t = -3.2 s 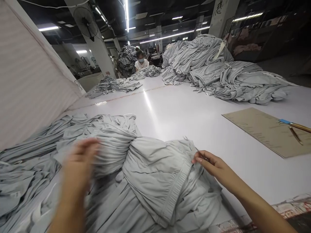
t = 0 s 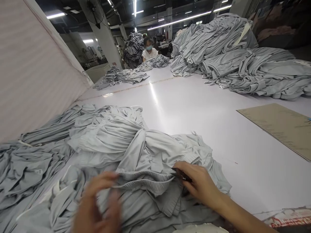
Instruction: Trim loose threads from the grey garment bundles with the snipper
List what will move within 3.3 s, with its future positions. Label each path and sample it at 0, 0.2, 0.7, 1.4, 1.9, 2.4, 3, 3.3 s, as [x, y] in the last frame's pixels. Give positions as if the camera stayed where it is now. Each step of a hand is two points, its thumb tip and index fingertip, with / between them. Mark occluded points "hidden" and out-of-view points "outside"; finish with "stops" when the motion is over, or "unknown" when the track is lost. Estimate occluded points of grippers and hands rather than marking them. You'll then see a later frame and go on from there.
black thread snipper: [183, 175] [190, 177] [188, 187] [178, 185] [180, 186] [181, 186] [190, 167] [185, 188]
right hand: [186, 180]/[172, 172] [189, 177]/[178, 170] [178, 189]/[181, 193] [172, 184]/[178, 194] [174, 187]/[179, 197] [174, 185]/[182, 198] [182, 169]/[183, 170] [174, 189]/[180, 194]

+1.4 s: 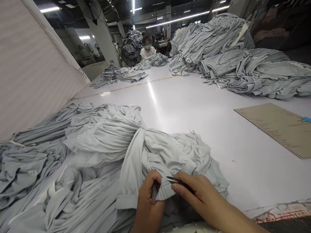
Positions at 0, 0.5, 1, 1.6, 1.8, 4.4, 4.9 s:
black thread snipper: [179, 183] [181, 185] [182, 184] [190, 166] [185, 187] [209, 156] [176, 143]
grey elastic-waist shorts: [153, 162] [153, 162] [153, 162] [153, 159] [155, 160] [105, 138] [105, 138]
left hand: [166, 188]/[162, 188] [166, 188]/[162, 188] [164, 189]/[162, 190] [155, 168]/[158, 186] [157, 170]/[159, 184] [160, 154]/[161, 151] unknown
right hand: [173, 182]/[179, 193] [174, 185]/[179, 196] [175, 184]/[183, 197] [182, 167]/[183, 168] [175, 187]/[180, 192] [203, 153]/[196, 155] [168, 148]/[167, 148]

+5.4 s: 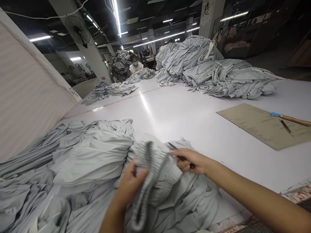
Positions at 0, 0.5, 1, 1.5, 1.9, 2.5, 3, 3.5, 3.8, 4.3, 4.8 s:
black thread snipper: [185, 161] [193, 155] [190, 172] [181, 185] [186, 181] [181, 178] [183, 194] [173, 194] [171, 195] [184, 172] [171, 198]
grey elastic-waist shorts: [153, 172] [154, 167] [151, 167] [151, 167] [153, 174] [141, 174] [146, 174] [145, 175] [145, 174] stops
right hand: [168, 151]/[177, 160] [186, 153]/[185, 147] [179, 174]/[180, 172] [176, 186]/[184, 193] [175, 196]/[174, 185] [180, 179]/[173, 178] [175, 197]/[179, 202] [167, 196]/[176, 210] [165, 196]/[175, 210] [175, 174]/[178, 175] [164, 200]/[173, 207]

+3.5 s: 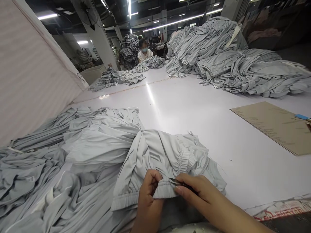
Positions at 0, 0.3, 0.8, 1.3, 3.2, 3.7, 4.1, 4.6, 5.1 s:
black thread snipper: [181, 184] [178, 185] [193, 165] [178, 187] [214, 142] [211, 155] [172, 178] [185, 178] [169, 188]
grey elastic-waist shorts: [152, 163] [152, 162] [152, 161] [154, 161] hidden [106, 139] stops
grey elastic-waist shorts: hidden hidden hidden hidden [163, 161] [162, 156] [140, 172] [150, 165] [152, 166]
left hand: [166, 183]/[161, 186] [167, 183]/[162, 187] [161, 172]/[160, 188] [161, 172]/[164, 189] unknown
right hand: [175, 186]/[182, 200] [173, 186]/[181, 199] [183, 166]/[185, 167] [172, 189]/[180, 196] [206, 142]/[209, 149] [201, 154]/[200, 159] [174, 188]/[165, 176] [180, 183]/[174, 176] [163, 192]/[167, 196]

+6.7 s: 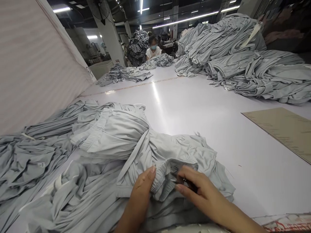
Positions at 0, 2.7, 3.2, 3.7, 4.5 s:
black thread snipper: [187, 184] [181, 158] [177, 176] [219, 178] [193, 148]
grey elastic-waist shorts: [158, 163] [103, 131] stops
grey T-shirt with size label: hidden [151, 153] [155, 165] [164, 162] [169, 154]
left hand: [155, 164]/[161, 171] [121, 147]/[117, 138] [118, 201]/[124, 184] unknown
right hand: [176, 182]/[182, 186] [175, 160]/[172, 154] [185, 180]/[176, 174] [209, 173]/[204, 172] [189, 149]/[188, 152]

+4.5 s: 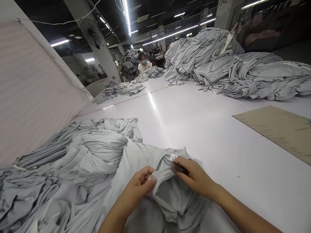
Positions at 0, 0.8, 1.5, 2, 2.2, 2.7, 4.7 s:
black thread snipper: [180, 168] [175, 189] [173, 196] [186, 180] [186, 189] [180, 198] [212, 175]
grey T-shirt with size label: [155, 178] [148, 175] [146, 178] [140, 186] [149, 181] [145, 177] [101, 160]
left hand: [155, 174]/[153, 180] [158, 184]/[152, 199] [158, 191]/[159, 206] [99, 188]/[94, 215] [152, 197]/[148, 195] [160, 184]/[160, 185] unknown
right hand: [176, 169]/[174, 173] [168, 188]/[172, 197] [172, 196]/[179, 205] [180, 178]/[178, 180] [180, 186]/[178, 187] [172, 203]/[174, 200] [203, 174]/[208, 182]

